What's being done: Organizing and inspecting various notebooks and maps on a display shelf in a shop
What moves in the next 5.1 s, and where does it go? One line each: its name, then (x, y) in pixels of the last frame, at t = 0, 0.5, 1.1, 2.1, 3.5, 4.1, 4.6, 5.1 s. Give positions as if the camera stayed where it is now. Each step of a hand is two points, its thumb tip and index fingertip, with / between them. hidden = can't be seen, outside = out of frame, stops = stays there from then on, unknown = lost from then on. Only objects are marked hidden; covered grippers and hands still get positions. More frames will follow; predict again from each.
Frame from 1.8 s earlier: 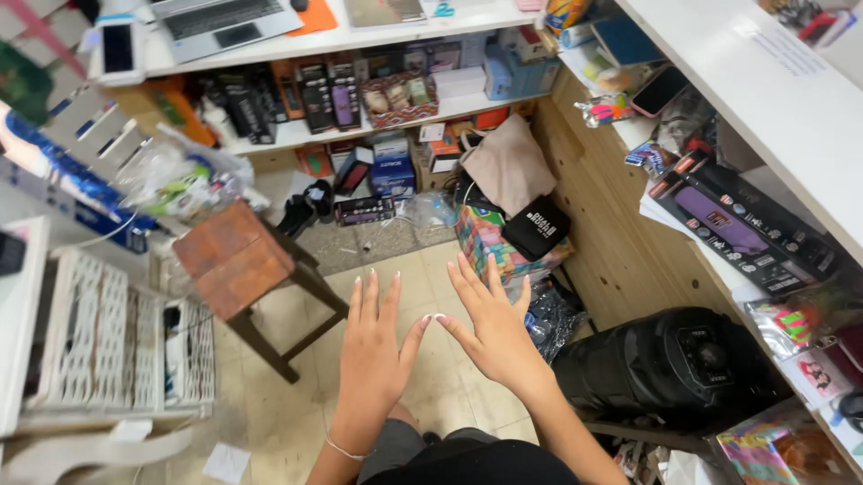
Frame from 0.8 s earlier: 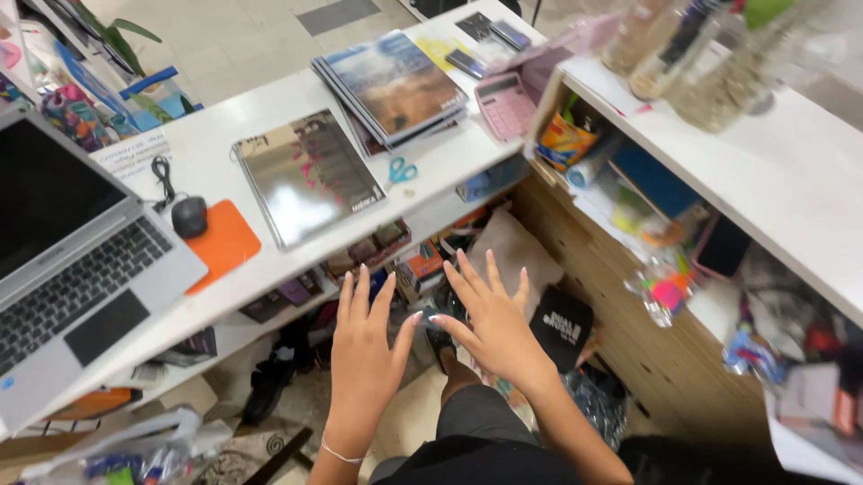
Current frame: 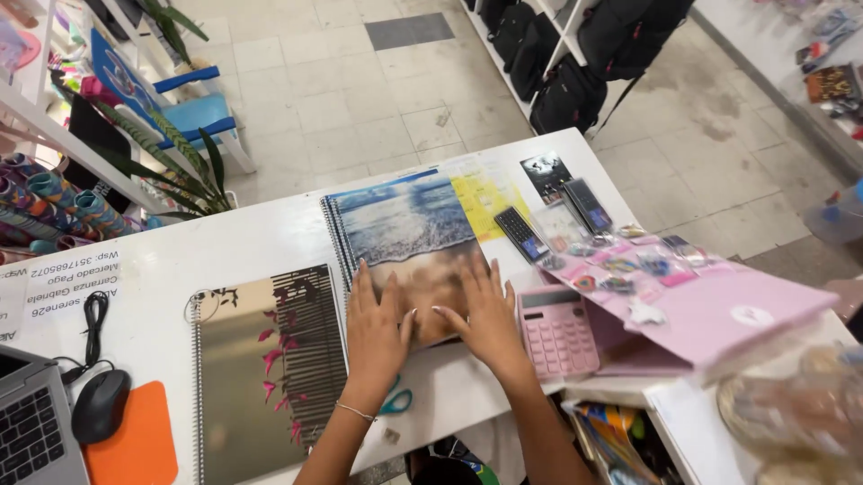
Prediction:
spiral notebook with beach wave cover: (411, 256) (413, 255) (400, 273) outside hidden hidden hidden hidden
left hand: (415, 313)/(394, 277) (409, 289)/(379, 261) (356, 300)/(318, 262) outside unknown
right hand: (434, 308)/(461, 262) (440, 275)/(470, 242) (438, 264)/(460, 251) outside unknown

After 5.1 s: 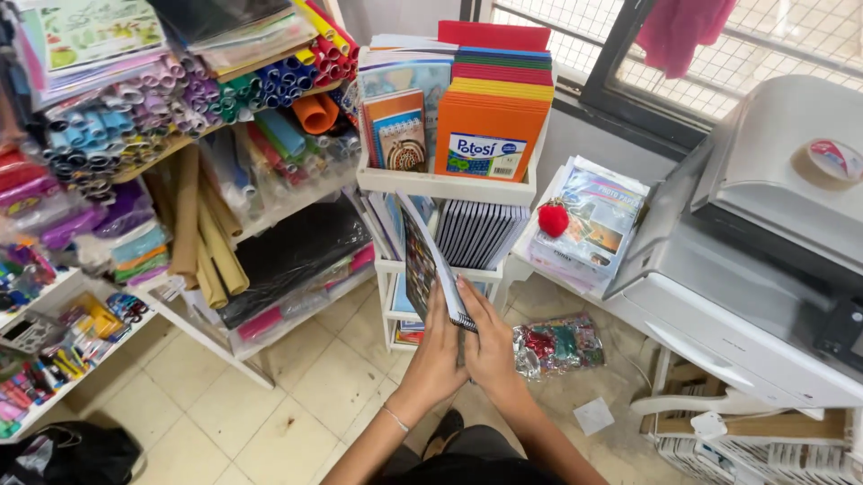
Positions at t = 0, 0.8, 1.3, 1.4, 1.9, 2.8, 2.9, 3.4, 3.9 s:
spiral notebook with beach wave cover: (431, 269) (424, 245) (419, 253) (419, 245) (418, 224) (416, 223) (420, 221) (433, 212) (438, 204)
left hand: (476, 349)/(453, 287) (441, 301)/(445, 278) (420, 290)/(424, 262) (431, 289)/(423, 259) (428, 296)/(424, 282) (424, 261)/(422, 242) (426, 259)/(419, 232) (426, 253)/(428, 233) (431, 242)/(438, 226)
right hand: (472, 321)/(461, 285) (430, 290)/(438, 279) (413, 290)/(422, 275) (425, 287)/(417, 273) (423, 282)/(418, 255) (412, 243)/(420, 240) (418, 238)/(423, 241) (432, 223)/(434, 228) (433, 216)/(432, 225)

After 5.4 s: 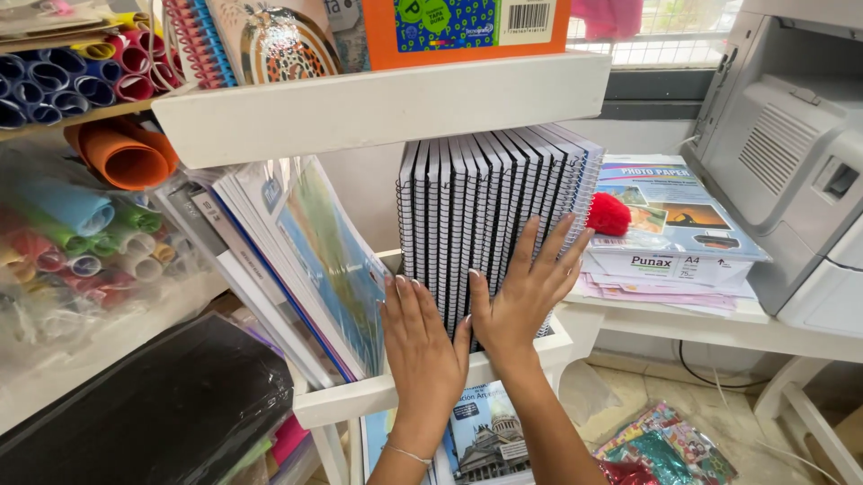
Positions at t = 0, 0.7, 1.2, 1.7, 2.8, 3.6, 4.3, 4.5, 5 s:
spiral notebook with beach wave cover: (407, 236) (370, 243) (410, 247) (411, 227) (411, 227) hidden hidden hidden hidden
left hand: (468, 318)/(417, 281) (468, 308)/(423, 259) (474, 322)/(453, 279) (460, 325)/(456, 281) outside unknown
right hand: (474, 270)/(536, 217) (483, 283)/(493, 239) (467, 298)/(496, 246) (458, 321)/(460, 274) outside unknown

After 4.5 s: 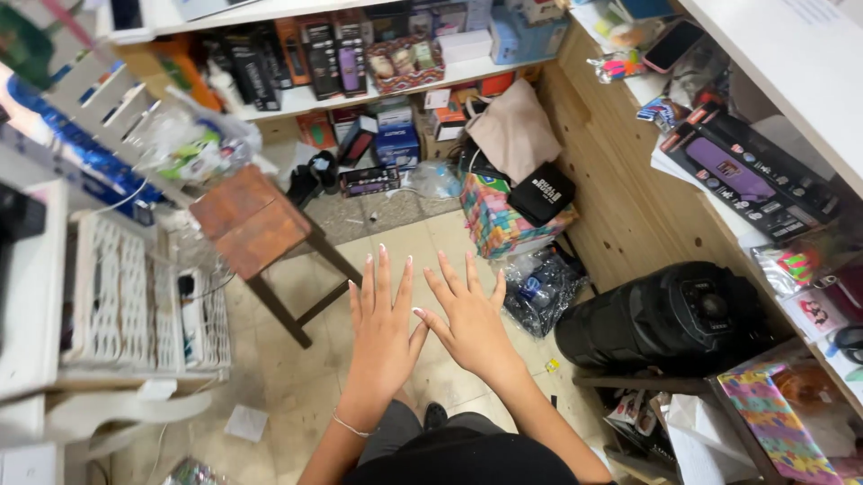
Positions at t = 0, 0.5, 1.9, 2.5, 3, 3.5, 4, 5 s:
left hand: (427, 322)/(410, 262) (411, 153)/(408, 92) outside outside outside outside outside outside
right hand: (415, 310)/(425, 273) (410, 140)/(427, 117) outside outside outside outside outside outside

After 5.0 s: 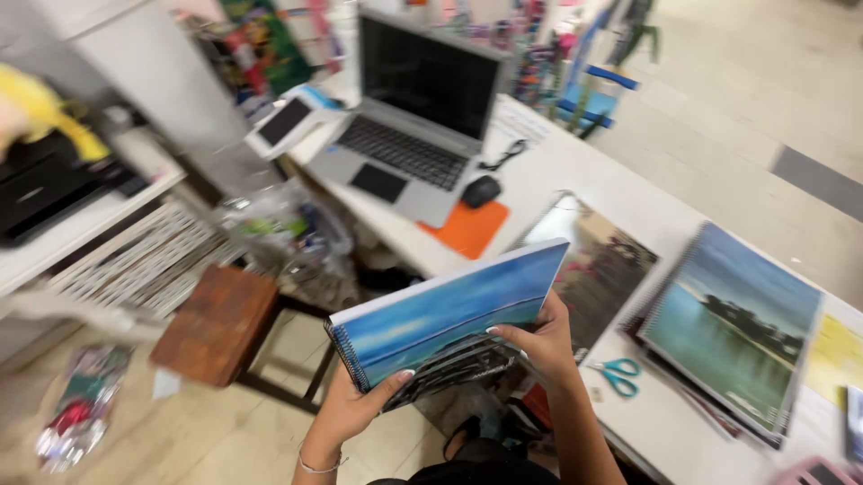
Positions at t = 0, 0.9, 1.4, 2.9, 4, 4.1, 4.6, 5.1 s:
spiral notebook with pier and turquoise sea cover: (448, 323) outside outside outside outside outside outside outside
left hand: (407, 372)/(403, 339) outside outside outside outside outside outside outside
right hand: (491, 328)/(512, 298) outside outside outside outside outside outside outside

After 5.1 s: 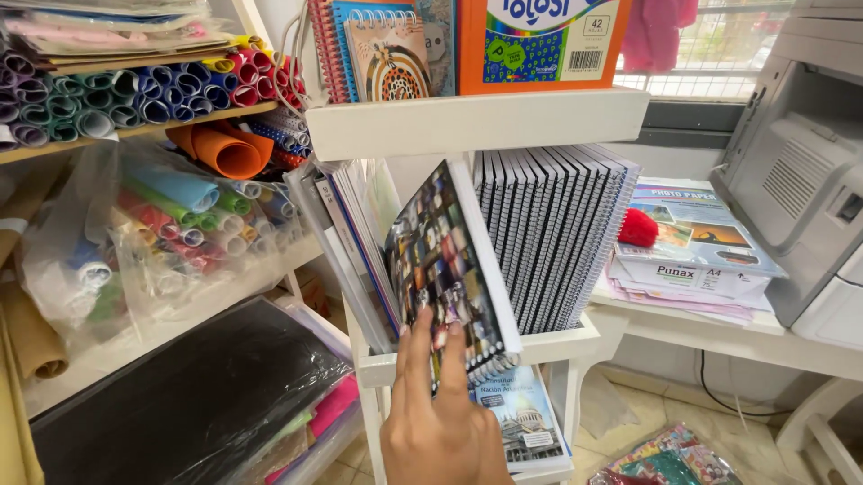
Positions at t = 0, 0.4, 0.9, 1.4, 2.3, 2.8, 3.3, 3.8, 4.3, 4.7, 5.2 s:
spiral notebook with pier and turquoise sea cover: (448, 269) (436, 241) (426, 235) (428, 235) (450, 225) (450, 212) (439, 238) (418, 250) (455, 256) stops
left hand: (438, 410)/(454, 330) (453, 310)/(448, 255) (432, 272)/(418, 224) (426, 267)/(429, 219) (424, 242)/(438, 202) (433, 237)/(436, 200) (430, 281)/(426, 260) (425, 303)/(420, 290) (454, 320)/(444, 283) (447, 317)/(439, 287) (449, 318)/(437, 300)
right hand: (434, 351)/(447, 354) (424, 376)/(438, 388) (425, 361)/(433, 338) (402, 346)/(414, 333) (401, 361)/(419, 363) (414, 327)/(423, 335) (442, 324)/(437, 339) (445, 343)/(442, 354) (460, 338)/(466, 324) stops

